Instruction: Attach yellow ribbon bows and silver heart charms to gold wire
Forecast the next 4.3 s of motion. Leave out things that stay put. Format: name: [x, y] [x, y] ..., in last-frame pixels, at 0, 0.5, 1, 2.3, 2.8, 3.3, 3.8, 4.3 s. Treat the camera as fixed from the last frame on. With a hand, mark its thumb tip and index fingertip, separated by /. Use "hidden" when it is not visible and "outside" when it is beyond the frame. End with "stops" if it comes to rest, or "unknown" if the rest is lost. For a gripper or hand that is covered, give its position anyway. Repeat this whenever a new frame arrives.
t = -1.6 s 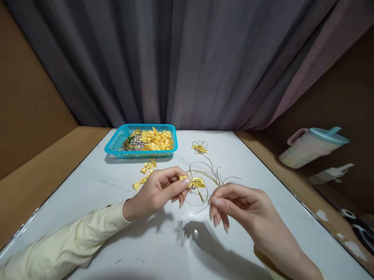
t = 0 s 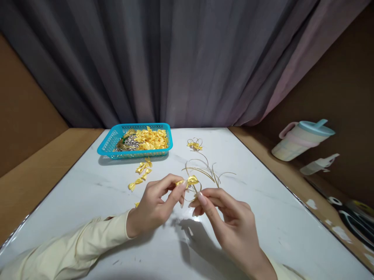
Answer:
yellow ribbon bow with gold wire loop and silver charm: [189, 182] [187, 178] [188, 180] [191, 185] [191, 185] [185, 176] stops
left hand: [183, 185]/[185, 193] [182, 180]/[183, 189] [183, 180]/[184, 189] [185, 186]/[186, 194] [185, 184]/[186, 193] [180, 177]/[182, 185] [177, 177]/[179, 184] [181, 177]/[181, 185]
right hand: [200, 198]/[197, 201] [188, 221]/[177, 230] [211, 195]/[207, 199] [204, 194]/[203, 203] [204, 194]/[203, 203] [209, 211]/[196, 205] [211, 197]/[207, 201] [183, 219]/[179, 231]

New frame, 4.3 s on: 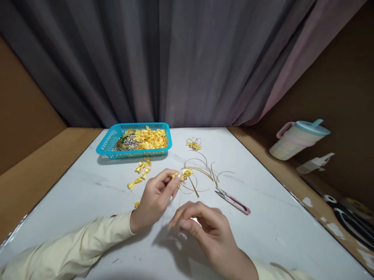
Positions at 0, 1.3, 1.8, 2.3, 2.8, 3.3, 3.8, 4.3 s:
yellow ribbon bow with gold wire loop and silver charm: [185, 174] [191, 185] [192, 185] stops
left hand: [181, 176]/[181, 184] [186, 182]/[186, 192] [186, 183]/[186, 192] [187, 183]/[186, 193] [190, 184]/[189, 195] [191, 182]/[189, 193] stops
right hand: [184, 217]/[179, 229] [203, 195]/[201, 204] [202, 196]/[201, 207] [202, 194]/[200, 203] [207, 193]/[205, 202] stops

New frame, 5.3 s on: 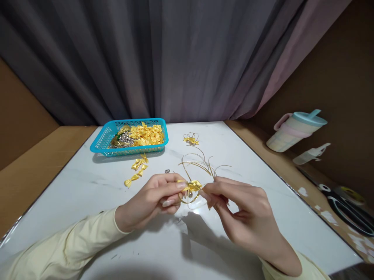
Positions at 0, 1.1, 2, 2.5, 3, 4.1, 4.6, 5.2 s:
left hand: [188, 183]/[183, 194] [188, 187]/[185, 200] [188, 186]/[180, 196] [188, 185]/[180, 196] [185, 184]/[173, 190] [186, 182]/[179, 196] [190, 186]/[184, 199] [188, 186]/[185, 201]
right hand: [212, 192]/[204, 203] [218, 196]/[208, 209] [210, 192]/[205, 208] [204, 189]/[201, 203] [205, 185]/[204, 198] [201, 189]/[200, 203] [203, 193]/[204, 209] [191, 193]/[196, 202]

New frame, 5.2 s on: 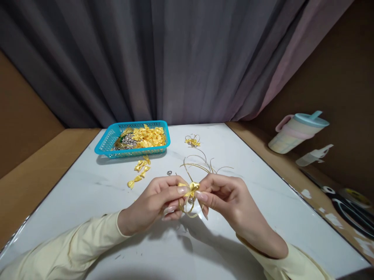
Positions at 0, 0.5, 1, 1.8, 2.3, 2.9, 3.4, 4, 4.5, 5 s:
yellow ribbon bow with gold wire loop and silver charm: [192, 190] [192, 189] [191, 187] [187, 193] [192, 196] [193, 198] [196, 201] [197, 199] [194, 197] [197, 193]
left hand: [190, 186]/[188, 201] [190, 186]/[187, 200] [189, 188]/[184, 199] [190, 193]/[187, 203] [191, 197]/[184, 207] [191, 198]/[184, 208] [195, 203]/[188, 212] [196, 197]/[191, 208] [194, 190]/[190, 210] [196, 195]/[193, 202]
right hand: [193, 193]/[198, 202] [194, 195]/[200, 202] [195, 191]/[198, 196] [194, 189]/[200, 201] [217, 184]/[213, 195] [228, 177]/[219, 187] [201, 188]/[198, 187] [202, 202]/[200, 203] [203, 199]/[200, 202] [202, 203]/[203, 190]

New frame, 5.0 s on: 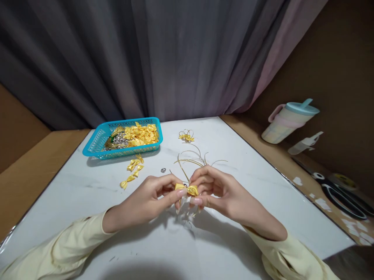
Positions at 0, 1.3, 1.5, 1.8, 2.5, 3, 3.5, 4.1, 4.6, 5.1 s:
yellow ribbon bow with gold wire loop and silver charm: [187, 190] [184, 194] [185, 195] [187, 195] [187, 189] [187, 188] [180, 187] [177, 177] [179, 178] [180, 180]
left hand: [186, 191]/[183, 200] [186, 197]/[182, 205] [186, 202]/[183, 204] [187, 197]/[186, 205] [184, 189]/[182, 200] [184, 192]/[182, 200] [180, 189]/[180, 196] [175, 179]/[178, 189] [176, 180]/[184, 187] [178, 180]/[186, 187]
right hand: [190, 201]/[192, 186] [188, 199]/[191, 203] [189, 201]/[194, 203] [189, 199]/[193, 203] [202, 186]/[197, 184] [204, 169]/[197, 172] [190, 171]/[187, 158] [185, 190]/[185, 200] [189, 187]/[188, 198] [201, 191]/[192, 198]

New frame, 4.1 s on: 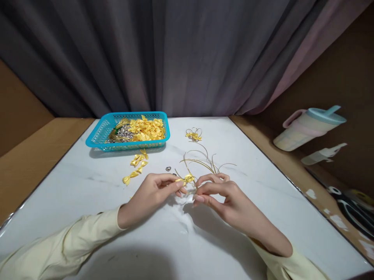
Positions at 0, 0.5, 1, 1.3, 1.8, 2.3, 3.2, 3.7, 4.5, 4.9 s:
yellow ribbon bow with gold wire loop and silver charm: [187, 180] [188, 182] [189, 184] [190, 184] [190, 183] [190, 180] [192, 184] [193, 184] [191, 187] [189, 182]
left hand: [185, 182]/[187, 193] [186, 184]/[194, 192] [188, 184]/[196, 192] [187, 185]/[196, 190] [188, 184]/[195, 191] [187, 184]/[190, 195] [187, 183]/[187, 201] [190, 185]/[188, 201] [189, 186]/[187, 204] [186, 182]/[184, 202]
right hand: [195, 196]/[195, 207] [199, 192]/[198, 205] [212, 198]/[202, 205] [211, 198]/[201, 206] [209, 196]/[202, 205] [204, 193]/[201, 205] [207, 193]/[201, 205] [211, 199]/[201, 204] [205, 198]/[195, 204] [201, 191]/[193, 191]

